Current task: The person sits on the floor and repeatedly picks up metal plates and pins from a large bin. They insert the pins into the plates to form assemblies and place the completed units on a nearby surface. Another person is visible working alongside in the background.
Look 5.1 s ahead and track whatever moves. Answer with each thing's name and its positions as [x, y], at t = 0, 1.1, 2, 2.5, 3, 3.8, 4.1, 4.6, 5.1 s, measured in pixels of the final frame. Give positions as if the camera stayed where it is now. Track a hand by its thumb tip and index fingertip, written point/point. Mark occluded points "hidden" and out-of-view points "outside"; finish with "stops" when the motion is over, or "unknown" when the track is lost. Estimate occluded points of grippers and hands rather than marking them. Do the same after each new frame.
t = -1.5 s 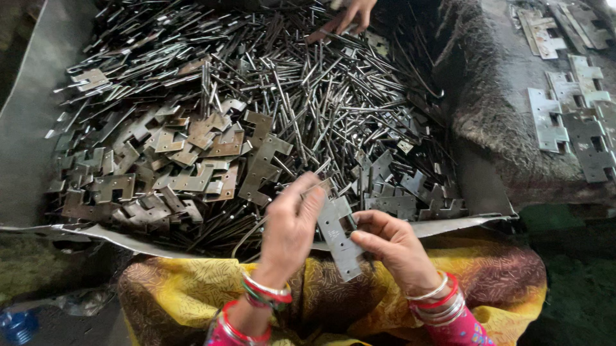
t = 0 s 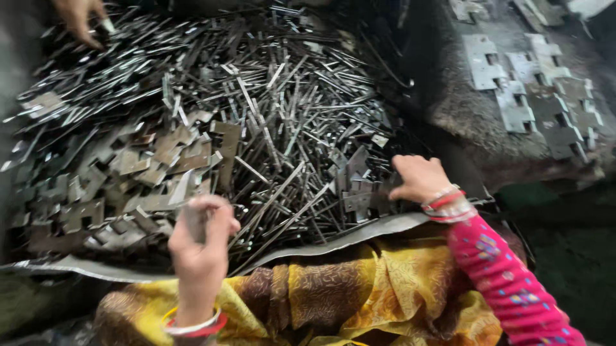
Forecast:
pale steel hinge plate: [195, 223] [184, 194] [253, 208] [345, 163] [500, 30] [491, 48] [491, 48] hidden hidden
steel hinge pin: hidden [219, 208] [294, 205] [367, 174] hidden hidden hidden hidden hidden
grey notched hinge plate: [356, 168] [360, 170] [297, 232] [353, 188] [495, 43] [492, 53] stops
brownish steel hinge plate: hidden hidden hidden hidden [193, 197] [288, 292] [217, 191] [268, 191] [194, 159]
left hand: [227, 207]/[225, 204] [192, 169]/[210, 163] [272, 203]/[297, 192] [201, 222]/[198, 199] [157, 198]/[159, 195] [276, 236]/[316, 254] [244, 200]/[240, 189] [266, 203]/[256, 193] [192, 161]/[206, 160]
right hand: [388, 196]/[400, 169] [382, 186]/[383, 159] [318, 224]/[315, 200] [370, 193]/[363, 184] [501, 57]/[508, 50] [362, 177]/[349, 164] [365, 173]/[365, 167] [405, 188]/[403, 188] [398, 184]/[403, 181]

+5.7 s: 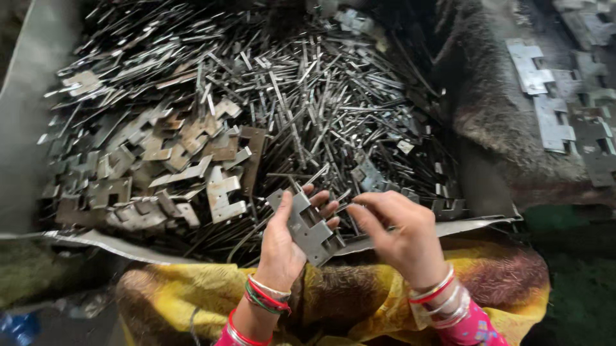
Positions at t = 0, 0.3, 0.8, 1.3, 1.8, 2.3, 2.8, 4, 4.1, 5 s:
brownish steel hinge plate: [289, 207] [313, 197] [367, 184] [513, 85] [524, 79] [536, 74] [536, 74] hidden hidden hidden
grey notched hinge plate: [310, 229] [334, 229] [368, 206] [505, 105] [534, 62] [525, 77] [525, 77] hidden hidden hidden
shiny steel hinge plate: [224, 195] [224, 195] [241, 183] [192, 234] [191, 234] [240, 204] [282, 175] [284, 223] [286, 223] [298, 228]
steel hinge pin: hidden hidden hidden hidden hidden hidden [303, 176] [292, 212] [292, 212] [307, 221]
dull steel hinge plate: hidden hidden hidden hidden hidden [366, 173] [365, 172] [363, 158] [364, 158] [381, 174]
left hand: [282, 192]/[310, 188] [314, 192]/[335, 198] [216, 190]/[222, 184] [156, 204]/[162, 214] [150, 223]/[179, 221] [259, 208]/[255, 208] [272, 187]/[271, 180] [291, 198]/[302, 193] [295, 202]/[303, 193] [305, 208]/[313, 195]
right hand: [351, 214]/[355, 200] [343, 234]/[334, 218] [377, 217]/[371, 205] [511, 113]/[521, 106] [501, 88]/[508, 81] [367, 173]/[373, 168] [366, 174]/[371, 169] [351, 168]/[356, 153] [354, 167]/[362, 156] [399, 189]/[402, 163]

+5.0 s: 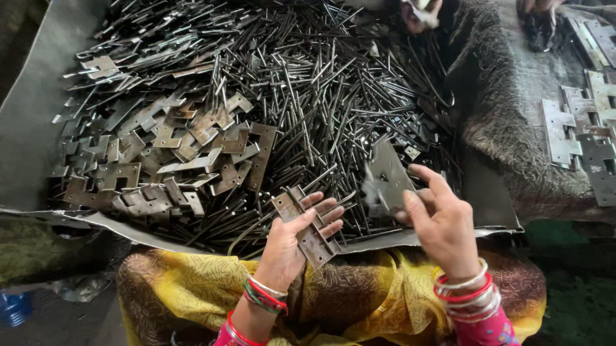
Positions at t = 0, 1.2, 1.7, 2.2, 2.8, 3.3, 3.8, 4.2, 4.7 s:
shiny steel hinge plate: [303, 228] [355, 191] [546, 60] [543, 93] hidden hidden hidden hidden hidden
steel hinge pin: [311, 221] [360, 197] hidden hidden hidden hidden hidden hidden hidden
dull steel hinge plate: [390, 178] [354, 205] [537, 69] [533, 95] hidden hidden hidden hidden hidden
rust-tinged hinge plate: hidden hidden [257, 225] [214, 219] [262, 198] [227, 199] [238, 202] [271, 210] [269, 197]
steel hinge pin: hidden hidden hidden hidden hidden hidden [258, 207] [285, 215] hidden
grey notched hinge plate: hidden [385, 189] [385, 189] [385, 189] [397, 188] [374, 185] [371, 181] [314, 175] [293, 228]
left hand: [310, 208]/[318, 196] [280, 151]/[273, 147] [235, 198]/[248, 192] [213, 215]/[214, 216] [269, 206]/[253, 204] [249, 188]/[246, 182] [228, 184]/[241, 184] [261, 197]/[275, 188] [264, 198]/[292, 188]
right hand: [406, 194]/[410, 168] [358, 219]/[361, 203] [539, 98]/[550, 91] [424, 150]/[429, 154] [416, 179]/[407, 179] [385, 197]/[385, 186] [382, 194]/[382, 185] [333, 202]/[333, 189] [308, 229]/[304, 207]

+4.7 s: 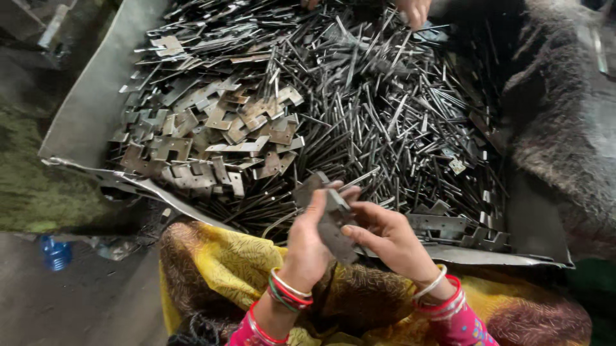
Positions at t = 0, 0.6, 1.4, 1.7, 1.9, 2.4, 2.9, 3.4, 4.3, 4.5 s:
rust-tinged hinge plate: [314, 192] [374, 200] [589, 112] hidden hidden hidden hidden hidden hidden hidden
grey notched hinge plate: [337, 226] [380, 225] [592, 131] outside outside outside hidden hidden hidden hidden
tarnished steel hinge plate: hidden hidden [228, 197] [234, 198] [267, 207] [259, 182] [282, 177] [300, 201] [338, 193] [354, 196]
silver notched hinge plate: [438, 228] [438, 228] [438, 228] [438, 228] [438, 228] [435, 216] [432, 201] [396, 184] [348, 228] [359, 221]
left hand: [310, 193]/[337, 187] [238, 163]/[236, 157] [205, 160]/[230, 158] [195, 178]/[235, 167] [225, 174]/[257, 175] [277, 189]/[274, 186] [294, 190]/[281, 184] [302, 182]/[317, 179] [341, 193]/[363, 194] [292, 178]/[282, 154]
right hand: [348, 230]/[346, 208] [392, 229]/[387, 218] [602, 150]/[610, 144] outside [575, 142]/[585, 142] [426, 232]/[427, 218] [452, 199]/[448, 186] [416, 219]/[419, 197] [360, 237]/[353, 222] [377, 231]/[369, 218]

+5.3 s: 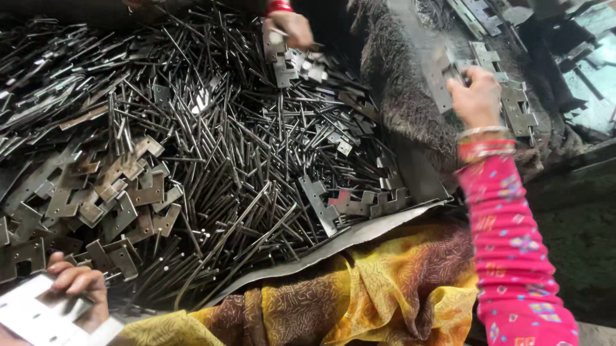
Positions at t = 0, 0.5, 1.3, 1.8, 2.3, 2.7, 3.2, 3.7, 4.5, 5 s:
tarnished steel hinge plate: [449, 67] [439, 79] hidden hidden hidden hidden hidden hidden hidden hidden
silver notched hinge plate: [443, 82] [429, 82] [429, 82] hidden hidden hidden hidden hidden hidden hidden
bright steel hinge plate: [53, 312] [212, 287] [197, 227] [162, 258] [195, 244] [238, 227] [287, 197] [463, 50] hidden hidden
steel hinge pin: hidden hidden hidden [174, 251] [230, 258] hidden hidden hidden hidden hidden
grey notched hinge plate: [318, 204] [318, 204] [325, 198] [299, 210] [216, 274] [256, 252] [296, 223] [458, 69] hidden hidden
rusty brown hinge plate: hidden hidden hidden hidden hidden hidden hidden [85, 237] [101, 265] [209, 215]
grey notched hinge plate: hidden hidden hidden hidden hidden hidden hidden [354, 202] [338, 186] [320, 203]
left hand: [35, 260]/[67, 235] [209, 261]/[235, 261] [200, 244]/[189, 233] [162, 231]/[174, 218] [189, 242]/[217, 220] [150, 233]/[153, 222] [102, 251]/[99, 243] [32, 240]/[8, 245] [73, 259]/[109, 246] [204, 231]/[195, 228]
right hand: [452, 79]/[463, 72] [319, 190]/[336, 182] [346, 174]/[328, 180] [306, 204]/[304, 182] [259, 246]/[254, 224] [277, 243]/[267, 229] [315, 217]/[307, 203] [466, 70]/[473, 60] [332, 195]/[336, 183] [338, 208]/[340, 198]

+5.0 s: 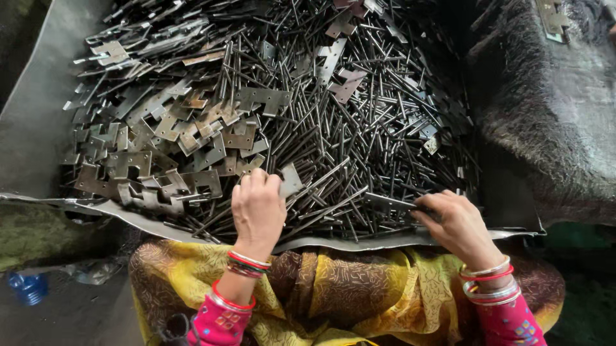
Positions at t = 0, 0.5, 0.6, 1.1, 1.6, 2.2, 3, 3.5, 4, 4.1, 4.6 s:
rusty brown hinge plate: [288, 181] [200, 168] [228, 185] [257, 189] [325, 177] [601, 84] [597, 90] hidden hidden hidden hidden
steel hinge pin: hidden [226, 175] [252, 192] hidden hidden hidden hidden hidden hidden hidden hidden
grey notched hinge plate: [390, 202] [403, 190] [403, 182] [284, 218] [338, 204] [587, 110] [585, 94] hidden hidden hidden hidden
dark steel hinge plate: hidden hidden hidden hidden hidden [174, 176] [162, 212] [242, 171] [212, 190] [250, 199] [284, 188]
tarnished notched hinge plate: hidden hidden hidden [457, 215] [457, 215] [457, 215] [437, 181] [421, 155] [413, 153] [391, 160] [310, 216]
left hand: [279, 193]/[273, 187] [195, 142]/[212, 139] [237, 164]/[245, 159] [252, 186]/[280, 176] [198, 175]/[191, 161] [153, 165]/[151, 156] [146, 207]/[179, 203] [239, 184]/[228, 182] [213, 164]/[225, 163] [250, 176]/[269, 174] [288, 186]/[319, 184]
right hand: [414, 214]/[419, 204] [426, 210]/[428, 197] [419, 205]/[418, 191] [301, 246]/[312, 215] [352, 213]/[345, 200] [595, 122]/[603, 117] [441, 215]/[443, 199] [439, 186]/[448, 169] [429, 177]/[424, 172] [413, 183]/[406, 178] [345, 218]/[353, 188]

